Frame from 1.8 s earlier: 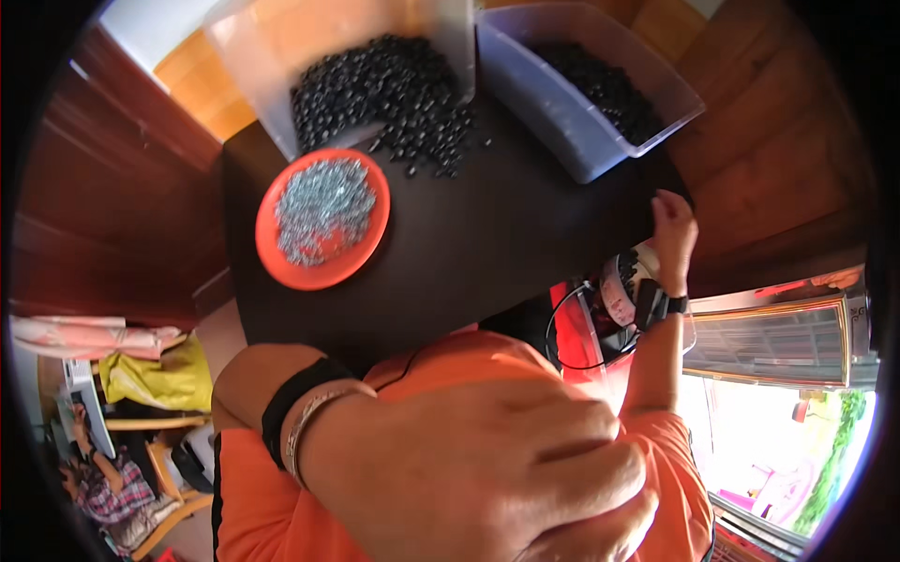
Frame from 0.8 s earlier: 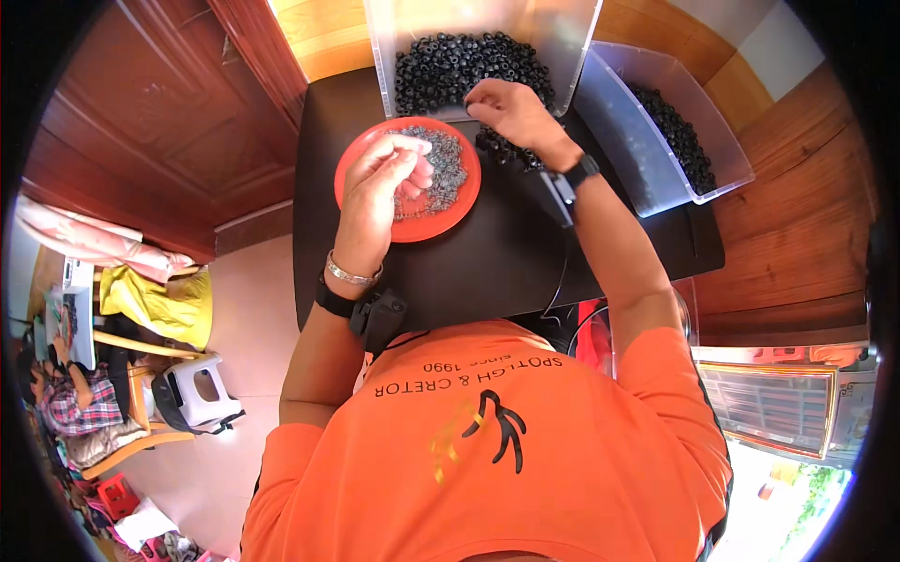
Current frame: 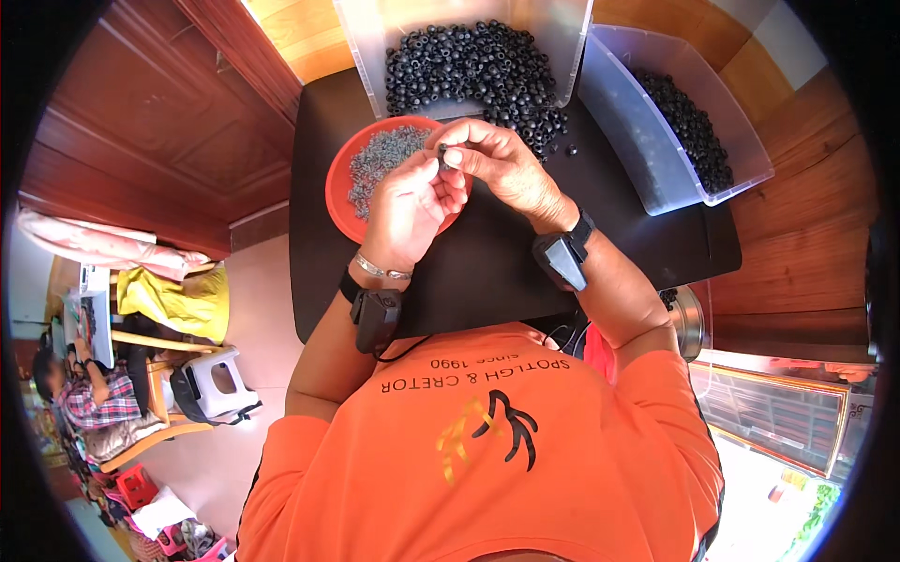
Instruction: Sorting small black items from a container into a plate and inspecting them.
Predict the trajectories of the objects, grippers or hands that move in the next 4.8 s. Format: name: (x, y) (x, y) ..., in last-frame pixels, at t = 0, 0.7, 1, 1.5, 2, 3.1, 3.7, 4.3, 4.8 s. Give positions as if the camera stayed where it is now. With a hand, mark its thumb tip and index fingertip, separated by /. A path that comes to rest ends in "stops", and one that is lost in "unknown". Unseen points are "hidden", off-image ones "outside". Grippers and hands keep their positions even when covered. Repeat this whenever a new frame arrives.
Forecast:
small black plastic barrel: (443, 153) (428, 173) (424, 172) (429, 171) (429, 173) (359, 157) (338, 159) (335, 159) (352, 161)
left hand: (428, 157)/(446, 166) (413, 177)/(429, 162) (410, 176)/(424, 163) (419, 177)/(433, 169) (422, 179)/(436, 172) (344, 161)/(361, 155) (327, 163)/(341, 160) (325, 164)/(338, 164) (338, 166)/(354, 163)
right hand: (451, 158)/(435, 155) (500, 124)/(498, 115) (445, 172)/(440, 166) (444, 172)/(444, 170) (446, 176)/(447, 168) (516, 136)/(519, 137) (423, 205)/(418, 197) (429, 196)/(423, 193) (419, 176)/(417, 173)

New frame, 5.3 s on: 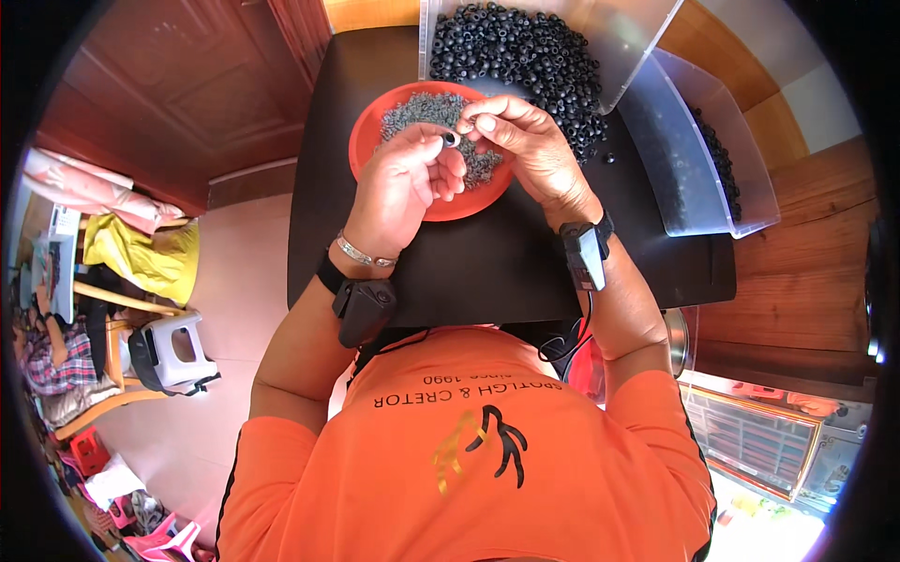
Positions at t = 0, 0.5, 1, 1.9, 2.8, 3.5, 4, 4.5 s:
small black plastic barrel: (450, 139) (447, 142) (446, 140) (445, 138) (476, 156) (467, 161) (469, 161) hidden
left hand: (431, 136)/(449, 137) (429, 139)/(445, 144) (426, 139)/(447, 150) (427, 135)/(453, 142) (460, 152)/(477, 160) (450, 153)/(473, 161) (452, 150)/(476, 155) (449, 151)/(477, 152)
right hand: (484, 120)/(466, 115) (455, 147)/(446, 136) (446, 152)/(445, 139) (602, 151)/(600, 145) (492, 144)/(477, 139) (477, 173)/(479, 145) (475, 176)/(482, 147) (522, 135)/(526, 117)

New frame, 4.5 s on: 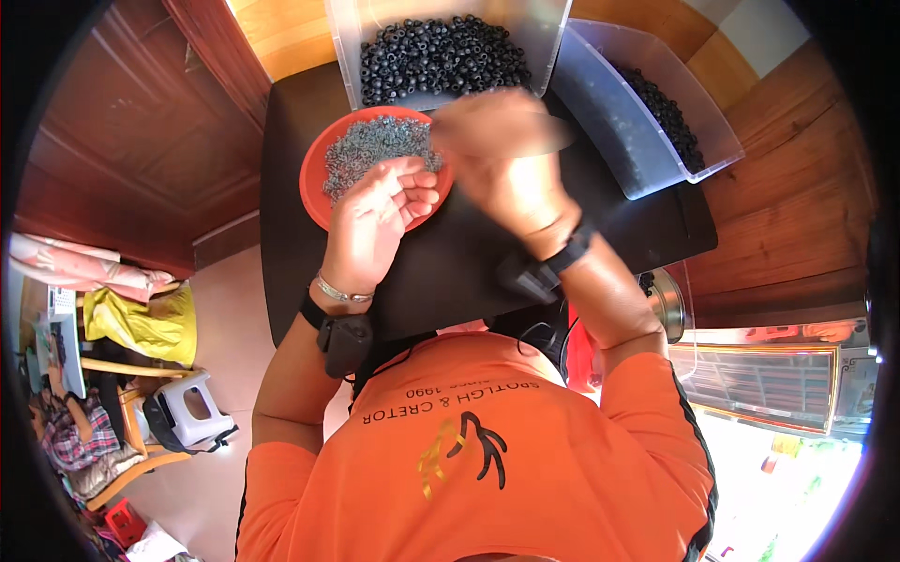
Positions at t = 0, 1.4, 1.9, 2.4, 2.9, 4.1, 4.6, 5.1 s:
left hand: (386, 170)/(412, 165) (259, 165)/(284, 152) (280, 263)/(252, 249) (284, 267)/(264, 259) (303, 311)/(283, 273) (342, 438)/(351, 440) (324, 416)/(334, 416) (297, 362)/(309, 356)
right hand: (450, 139)/(448, 121) (485, 123)/(489, 111) (453, 124)/(451, 113) (456, 134)/(454, 121) (478, 144)/(478, 134) (473, 138)/(472, 126) (509, 144)/(502, 130) (511, 128)/(508, 114)

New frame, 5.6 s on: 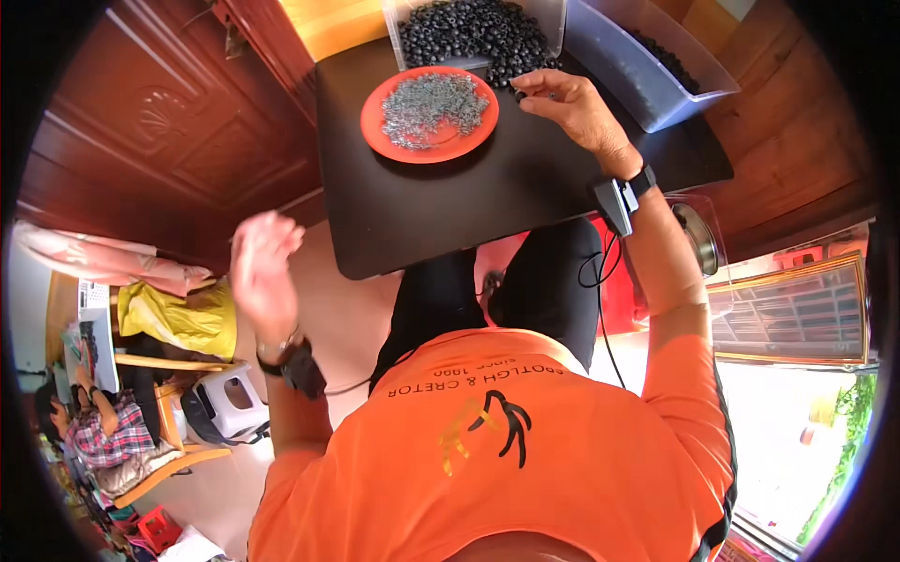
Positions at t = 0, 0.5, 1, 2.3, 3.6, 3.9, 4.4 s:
small black plastic barrel: (519, 96) (448, 94) (417, 101) (412, 102) (436, 110) (435, 97) (434, 76)
left hand: (243, 243)/(262, 219) (425, 96)/(447, 99) (396, 101)/(417, 95) (396, 100)/(413, 99) (424, 108)/(438, 111) (421, 115)/(431, 120) (418, 73)/(442, 79)
right hand: (524, 104)/(515, 87) (451, 107)/(438, 74) (422, 120)/(411, 96) (427, 117)/(431, 94) (445, 101)/(447, 95) (443, 111)/(444, 105) (456, 61)/(458, 61)

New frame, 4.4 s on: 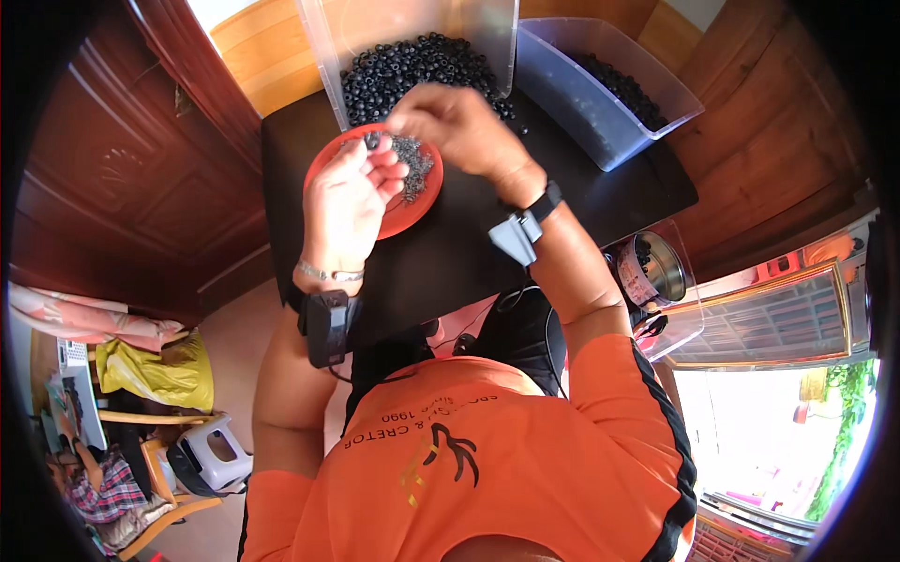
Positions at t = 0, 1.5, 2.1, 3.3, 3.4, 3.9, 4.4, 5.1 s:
small black plastic barrel: (371, 142) (404, 152) (419, 161) (422, 166) (423, 165) (410, 159) stops
left hand: (355, 140)/(381, 144) (385, 150)/(414, 156) (401, 157)/(419, 160) (409, 158)/(426, 165) (410, 160)/(425, 167) (396, 153)/(420, 154) (393, 158)/(417, 150) (395, 159)/(421, 162)
right hand: (394, 124)/(397, 120) (432, 146)/(422, 139) (430, 153)/(422, 151) (432, 158)/(424, 153) (433, 156)/(426, 151) (424, 167)/(411, 151) (415, 177)/(410, 152) (423, 162)/(419, 153)

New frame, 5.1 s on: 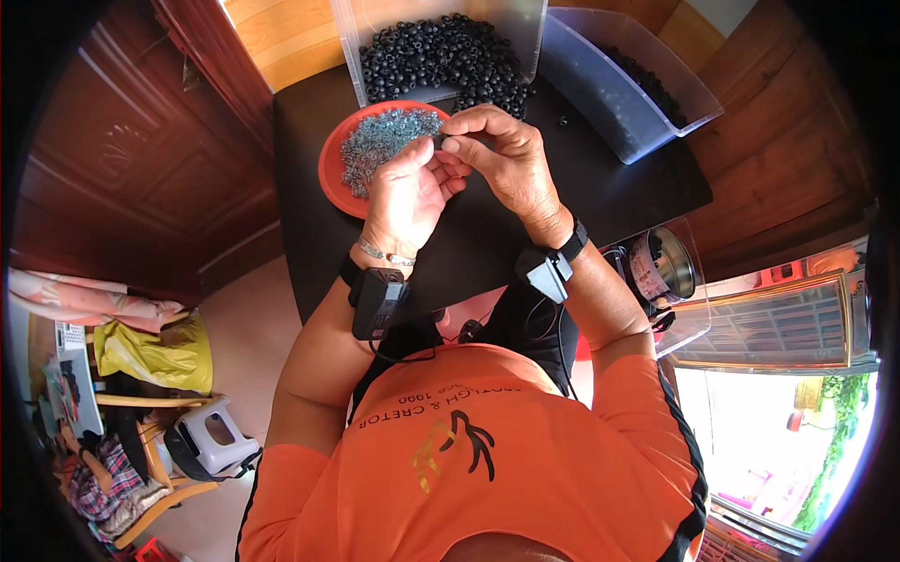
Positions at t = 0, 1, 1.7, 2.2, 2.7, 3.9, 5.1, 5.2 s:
small black plastic barrel: hidden hidden hidden hidden hidden (451, 150) (364, 117) (368, 121)
left hand: (422, 136)/(448, 141) (425, 142)/(445, 140) (422, 139)/(452, 138) (415, 138)/(441, 145) (427, 143)/(452, 149) (433, 145)/(459, 135) (352, 117)/(379, 116) (353, 120)/(376, 120)
right hand: (452, 141)/(447, 131) (443, 165)/(451, 136) (460, 142)/(459, 125) (575, 62)/(575, 58) (511, 121)/(508, 108) (455, 164)/(454, 139) (439, 114)/(443, 99) (446, 116)/(452, 107)

